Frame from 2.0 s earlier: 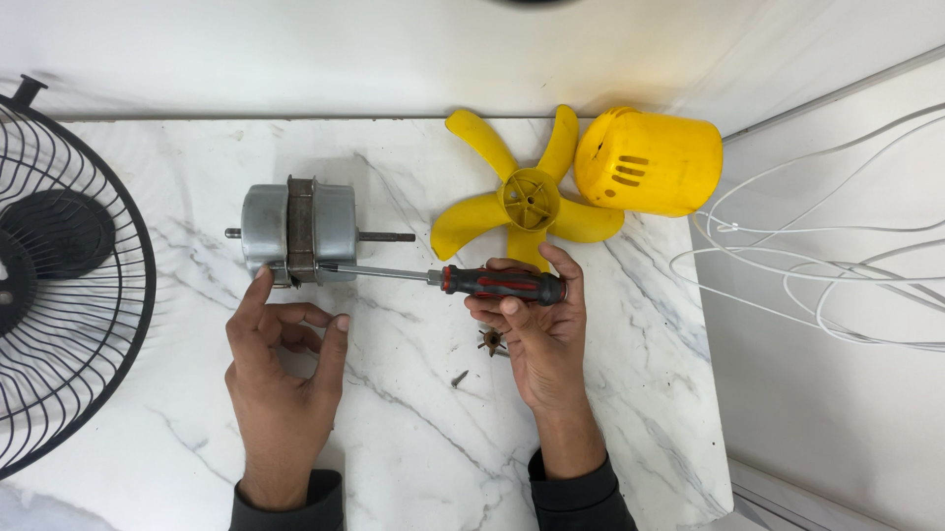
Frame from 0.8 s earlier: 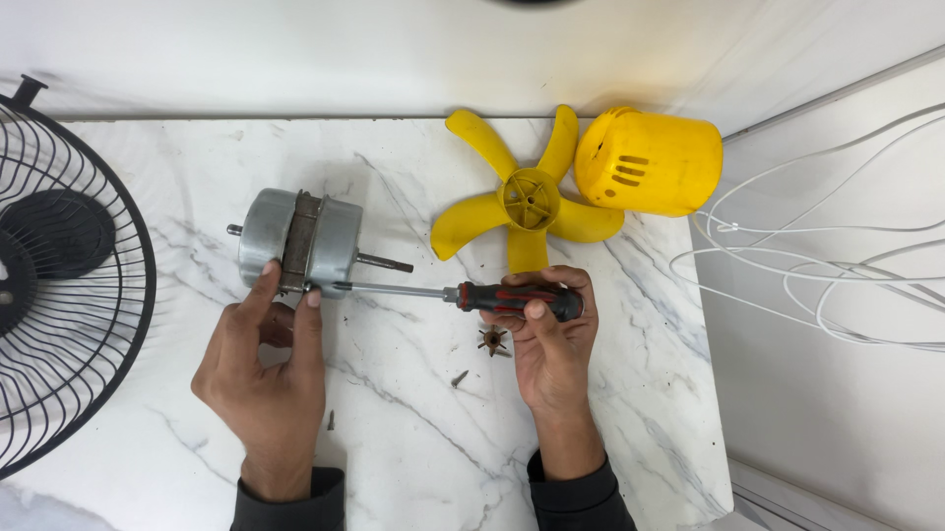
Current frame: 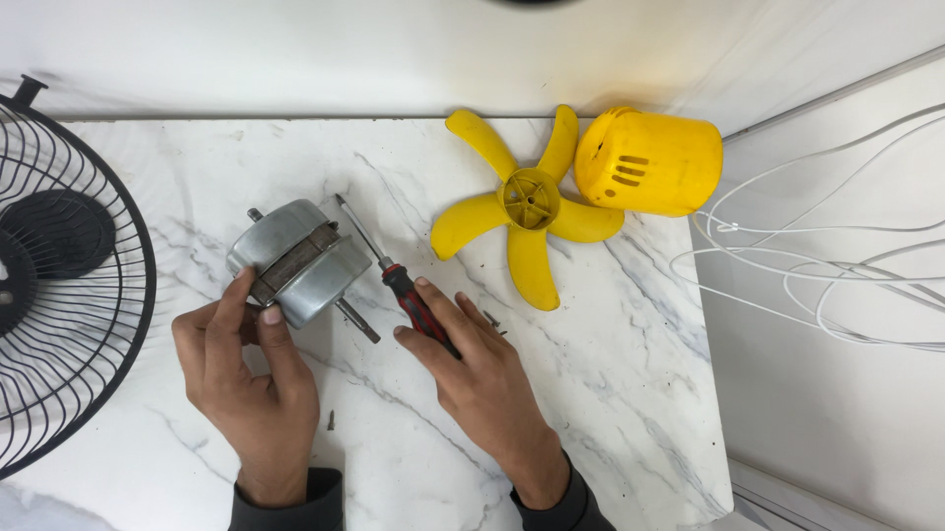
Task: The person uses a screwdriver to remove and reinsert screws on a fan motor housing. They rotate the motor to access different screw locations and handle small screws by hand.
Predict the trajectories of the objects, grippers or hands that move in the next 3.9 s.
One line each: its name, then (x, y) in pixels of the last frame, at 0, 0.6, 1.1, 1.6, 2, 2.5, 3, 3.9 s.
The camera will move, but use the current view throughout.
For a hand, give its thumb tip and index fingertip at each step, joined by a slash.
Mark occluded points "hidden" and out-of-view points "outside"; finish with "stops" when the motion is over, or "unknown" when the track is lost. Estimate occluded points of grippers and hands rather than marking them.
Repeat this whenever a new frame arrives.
silver fan motor: (298, 264) (297, 264) (297, 263) (292, 268) (297, 281) stops
small metal screw: (331, 420) (331, 420) (337, 400) (342, 382) (368, 385) stops
left hand: (268, 307)/(246, 273) (273, 304)/(244, 272) (276, 306)/(253, 280) (273, 310)/(245, 290) (252, 322)/(243, 289) (244, 312)/(241, 263) (312, 325)/(236, 263) (336, 323)/(265, 289)
right hand: (429, 352)/(406, 332) (401, 370)/(396, 354) (340, 455)/(325, 437) (364, 419)/(352, 396) (371, 413)/(376, 405) (441, 388)/(451, 382) (461, 397)/(460, 392) (461, 394)/(463, 389)

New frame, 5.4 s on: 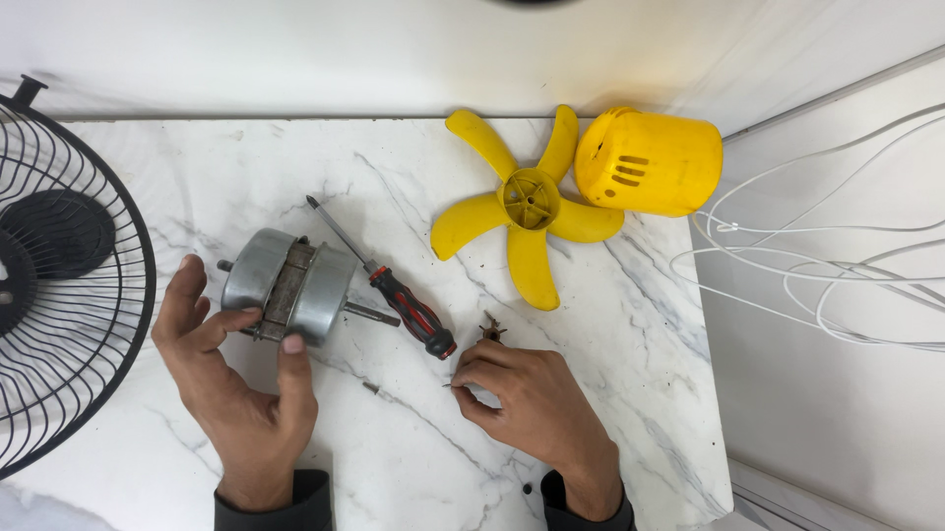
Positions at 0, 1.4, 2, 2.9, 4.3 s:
silver fan motor: (289, 289) (285, 291) (311, 325) (307, 335) (340, 321)
small metal screw: (449, 385) (455, 347) (454, 349) (370, 353) (376, 343)
left hand: (291, 330)/(241, 310) (306, 326)/(208, 283) (276, 334)/(226, 289) (265, 335)/(251, 301) (377, 368)/(284, 305)
right hand: (461, 393)/(464, 387) (465, 355)/(469, 346) (463, 356)/(464, 348) (377, 374)/(373, 356) (385, 354)/(387, 348)

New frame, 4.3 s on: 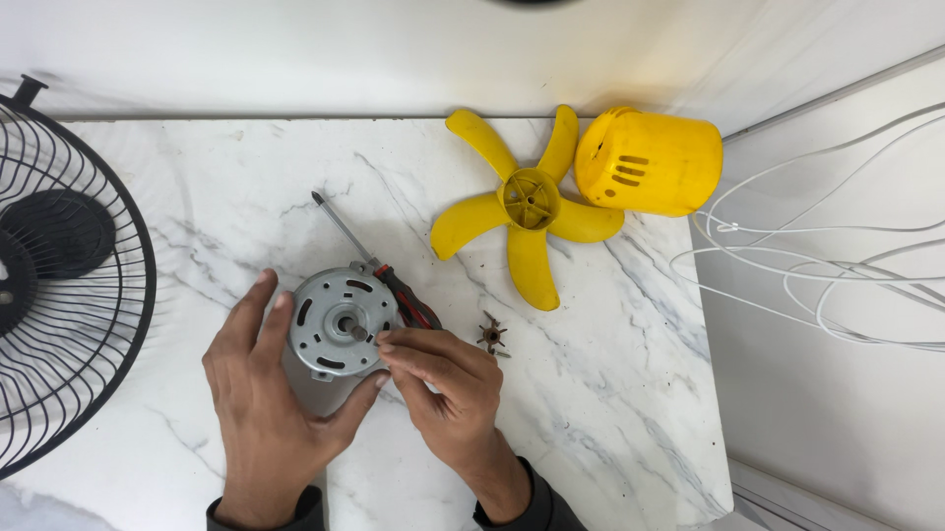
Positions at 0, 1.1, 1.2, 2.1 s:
small metal screw: (378, 344) (354, 354) (354, 353) (361, 349)
left hand: (378, 369)/(285, 305) (361, 368)/(340, 352) stops
right hand: (386, 355)/(388, 349) (372, 374)/(357, 362) (377, 372)/(357, 360) (387, 366)/(370, 358)

